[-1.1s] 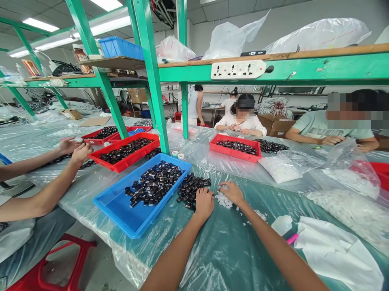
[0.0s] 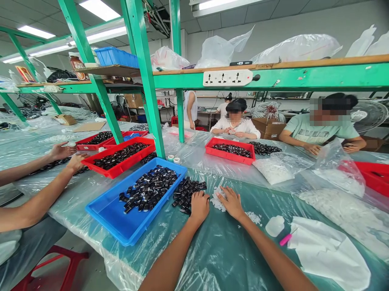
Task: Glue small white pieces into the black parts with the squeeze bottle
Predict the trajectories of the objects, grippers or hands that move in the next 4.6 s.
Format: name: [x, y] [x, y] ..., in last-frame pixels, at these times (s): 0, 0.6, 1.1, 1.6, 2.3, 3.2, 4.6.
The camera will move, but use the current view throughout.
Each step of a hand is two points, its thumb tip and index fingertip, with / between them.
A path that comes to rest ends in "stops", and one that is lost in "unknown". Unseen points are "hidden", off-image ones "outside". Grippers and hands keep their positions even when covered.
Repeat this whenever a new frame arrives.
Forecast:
right hand: [219, 196]/[221, 188] [246, 253]/[236, 244] [260, 240]/[250, 234] [251, 251]/[242, 247] [254, 265]/[245, 263] [269, 260]/[262, 256] [284, 233]/[285, 219]

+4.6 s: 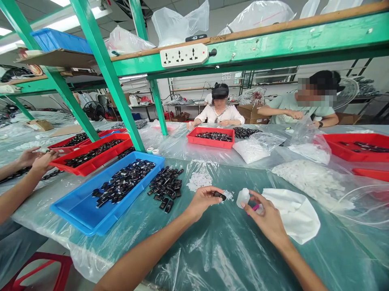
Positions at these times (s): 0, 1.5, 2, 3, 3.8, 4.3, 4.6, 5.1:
translucent squeeze bottle: [244, 198] [248, 204] [247, 207] [245, 211] stops
small black plastic part: [219, 196] [218, 212] [220, 213] [219, 210] [217, 213] [218, 210] stops
left hand: [225, 200]/[225, 195] [226, 216]/[225, 211] [227, 217]/[228, 212] [225, 214]/[228, 208] [225, 216]/[222, 215] [223, 212]/[225, 208] stops
right hand: [245, 204]/[248, 192] [253, 202]/[248, 206] [252, 199]/[248, 209] [239, 208]/[241, 205] [238, 215]/[240, 208] stops

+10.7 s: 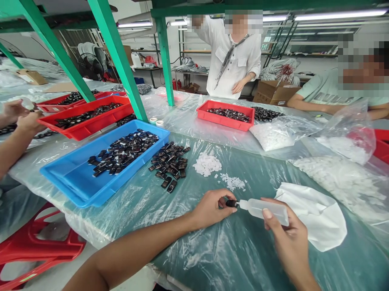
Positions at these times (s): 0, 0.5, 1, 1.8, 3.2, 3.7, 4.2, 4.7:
translucent squeeze bottle: [266, 211] [265, 214] [265, 214] [267, 209] [266, 213] [265, 218] [274, 209] [270, 208]
right hand: [264, 209]/[264, 203] [259, 214]/[262, 204] [258, 215]/[262, 205] [268, 208]/[264, 200] [261, 214]/[263, 204] [256, 218]/[262, 210] [279, 207]/[270, 200] [279, 204]/[267, 200]

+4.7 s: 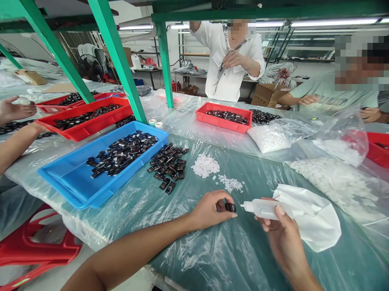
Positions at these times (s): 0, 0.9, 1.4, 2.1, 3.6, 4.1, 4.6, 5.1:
translucent squeeze bottle: [266, 209] [264, 211] [261, 214] [270, 204] [258, 194] stops
small black plastic part: [230, 207] [227, 204] [228, 205] [228, 204] [236, 228] [231, 210] [232, 207] [232, 206]
small white piece: hidden hidden hidden hidden hidden [236, 185] [237, 205] hidden
left hand: [239, 218]/[234, 208] [236, 211]/[237, 205] [237, 213]/[238, 206] [236, 212]/[238, 206] [238, 240]/[243, 229] [236, 218]/[241, 211] [238, 215]/[234, 218] [236, 211]/[231, 221]
right hand: [275, 205]/[263, 201] [265, 208]/[260, 203] [258, 214]/[259, 206] [274, 206]/[267, 197] [216, 179]/[210, 176] [237, 187]/[236, 182] [240, 212]/[237, 203] [238, 215]/[236, 203]

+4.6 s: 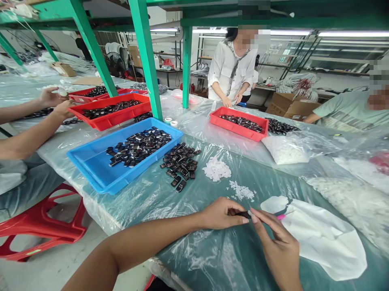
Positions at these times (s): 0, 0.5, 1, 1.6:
small black plastic part: [244, 214] [245, 213] [249, 237] [247, 238]
left hand: [251, 223]/[246, 225] [252, 219]/[243, 228] [257, 251]/[258, 246] [257, 253]/[261, 248]
right hand: [253, 220]/[250, 211] [250, 223]/[249, 210] [249, 212]/[243, 206] [228, 197]/[227, 198]

